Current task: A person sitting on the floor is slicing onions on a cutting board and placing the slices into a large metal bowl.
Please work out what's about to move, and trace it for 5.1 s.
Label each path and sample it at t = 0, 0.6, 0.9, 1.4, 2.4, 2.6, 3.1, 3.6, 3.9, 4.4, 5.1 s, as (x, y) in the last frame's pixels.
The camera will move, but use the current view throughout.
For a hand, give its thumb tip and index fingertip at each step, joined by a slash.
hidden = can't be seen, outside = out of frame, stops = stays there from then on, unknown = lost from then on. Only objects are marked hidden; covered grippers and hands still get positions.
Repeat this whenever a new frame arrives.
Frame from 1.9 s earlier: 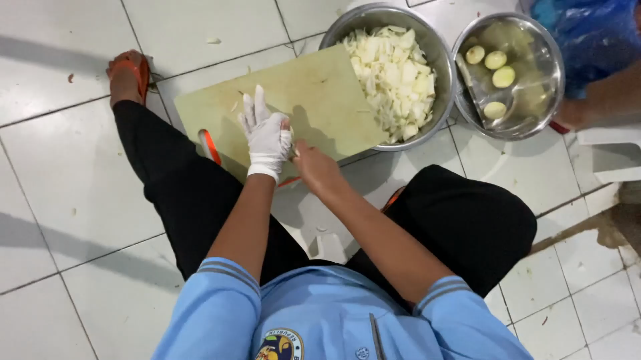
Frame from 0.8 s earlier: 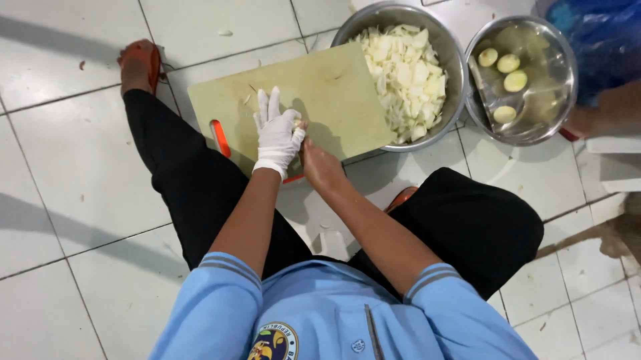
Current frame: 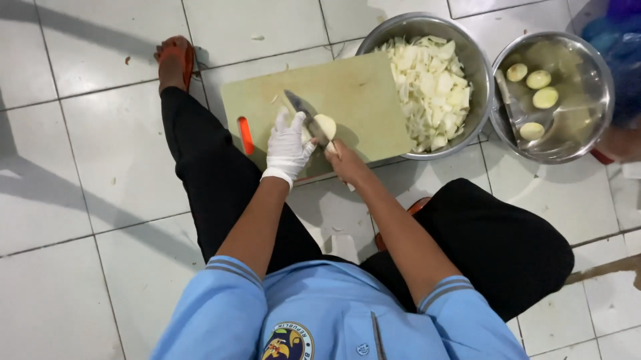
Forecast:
kitchen knife with pale handle: (319, 133) (321, 125) (375, 124) (369, 124) (361, 128) (357, 129) (354, 123) (358, 117) (351, 120) stops
peeled onion half: (324, 127) (324, 127) (333, 111) (360, 115) (376, 123) (369, 123) (373, 121) (375, 124) (373, 119) (367, 124) (368, 125)
peeled onion half: (304, 135) (288, 136) stops
left hand: (333, 126)/(323, 108) (320, 140)/(318, 107) (325, 126)/(331, 117) (345, 128)/(350, 112) (343, 141)/(351, 126) (339, 144)/(346, 129) (340, 142)/(347, 128) (340, 141)/(345, 132) stops
right hand: (342, 154)/(340, 142) (351, 148)/(349, 143) (376, 147)/(373, 141) (373, 149)/(376, 138) (376, 138)/(371, 152) (367, 155)/(368, 152) (366, 141)/(367, 155) (372, 133)/(367, 144) (364, 146)/(368, 154) (361, 152)/(362, 151) (362, 147)/(365, 147)

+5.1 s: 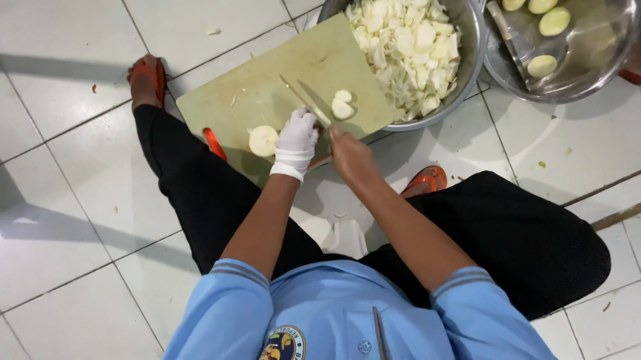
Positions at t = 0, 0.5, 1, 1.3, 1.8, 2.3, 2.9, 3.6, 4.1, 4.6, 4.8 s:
kitchen knife with pale handle: (314, 112) (316, 119) (316, 119) (325, 117) (354, 89) (336, 105) (327, 104) (334, 114) (327, 111) (323, 108) (320, 109)
peeled onion half: (312, 121) (312, 122) (311, 122) (313, 120) (344, 103) (321, 107) (320, 108) (323, 109) (317, 109) stops
left hand: (315, 132)/(313, 124) (314, 134)/(312, 126) (314, 131)/(311, 126) (317, 134)/(312, 127) (347, 124)/(341, 99) (333, 120)/(324, 107) (325, 120)/(320, 107) (331, 121)/(324, 103) (323, 124)/(317, 107) stops
right hand: (332, 137)/(338, 135) (333, 142)/(341, 146) (335, 143)/(340, 141) (341, 140)/(342, 131) (370, 115)/(369, 102) (354, 130)/(353, 122) (351, 137)/(352, 126) (350, 136)/(349, 137) (346, 139)/(349, 131) stops

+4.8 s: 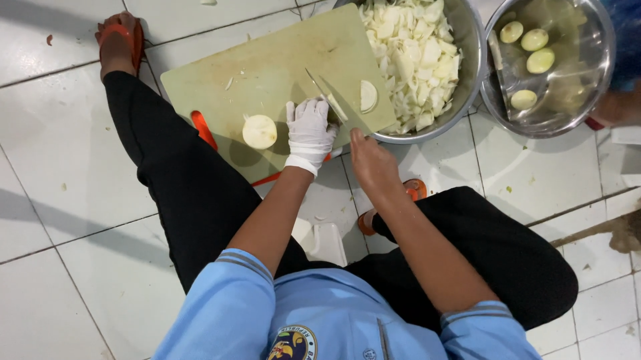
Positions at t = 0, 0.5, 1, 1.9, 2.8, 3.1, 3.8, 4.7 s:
kitchen knife with pale handle: (337, 109) (340, 113) (338, 113) (346, 117) (378, 97) (342, 114) (337, 116) (332, 113)
left hand: (334, 125)/(327, 109) (335, 127)/(332, 112) (330, 126)/(327, 105) (332, 123)/(329, 112) (345, 96)/(347, 95) (322, 108)/(317, 98) (324, 113)/(322, 111) (324, 109)/(321, 106)
right hand: (354, 142)/(358, 139) (354, 140)/(355, 137) (353, 144)/(359, 140) (349, 142)/(358, 129) (375, 129)/(384, 118) (354, 145)/(358, 137) (350, 147)/(356, 144) (344, 128)/(339, 142)

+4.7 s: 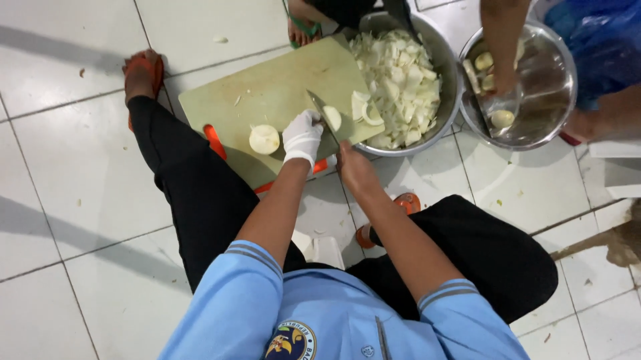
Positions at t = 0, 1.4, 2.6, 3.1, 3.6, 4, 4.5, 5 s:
kitchen knife with pale handle: (330, 127) (396, 106) (337, 135) (331, 137) (330, 136) (331, 126) (339, 121) (329, 125)
peeled onion half: (264, 139) (264, 139) (315, 123) (322, 134) stops
left hand: (321, 126)/(319, 123) (309, 174)/(317, 155) (312, 137)/(314, 109) (321, 148)/(318, 134) (320, 150)/(321, 137) (320, 148)/(320, 136) (322, 143)/(319, 131) (324, 136)/(315, 130)
right hand: (341, 139)/(336, 154) (400, 133)/(401, 131) (347, 159)/(349, 154) (344, 164)/(348, 163) (342, 166)/(346, 160) (343, 153)/(346, 148) (345, 145)/(351, 139) (341, 151)/(342, 145)

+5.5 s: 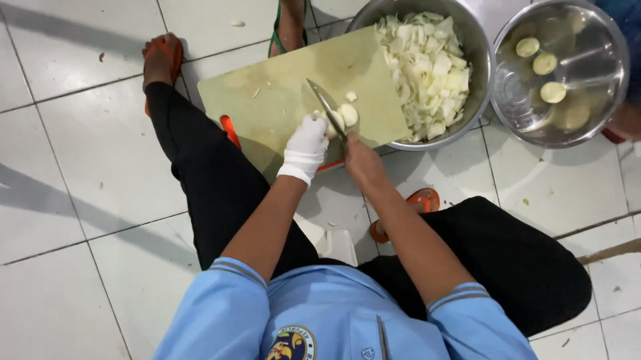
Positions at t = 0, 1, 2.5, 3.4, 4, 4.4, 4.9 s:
kitchen knife with pale handle: (334, 119) (338, 123) (386, 104) (349, 126) (347, 129) (339, 126) (352, 122)
peeled onion half: (324, 126) (327, 123) (332, 147) (336, 127) stops
left hand: (325, 140)/(323, 128) (328, 138)/(327, 122) (338, 157)/(328, 136) (336, 141)/(339, 124) (339, 140)/(337, 127) stops
right hand: (350, 144)/(351, 139) (345, 138)/(346, 148) (390, 133)/(396, 120) (359, 156)/(362, 147) (358, 135)/(362, 153) (355, 156)/(357, 148) (363, 152)/(366, 146)

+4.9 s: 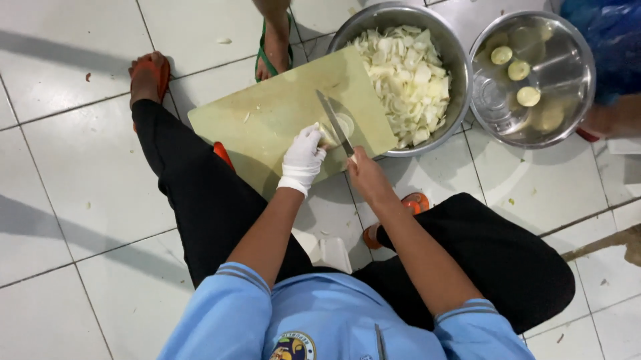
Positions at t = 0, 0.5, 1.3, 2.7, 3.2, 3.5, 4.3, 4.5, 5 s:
kitchen knife with pale handle: (340, 132) (333, 134) (336, 133) (401, 98) (386, 118) (365, 123) (331, 139) stops
right hand: (352, 160)/(354, 154) (344, 149)/(353, 164) (341, 158)/(347, 149) (403, 122)/(403, 115) (389, 140)/(394, 136) (371, 148)/(379, 136) (348, 169)/(352, 160) (349, 169)/(354, 161) (348, 165)/(354, 156)

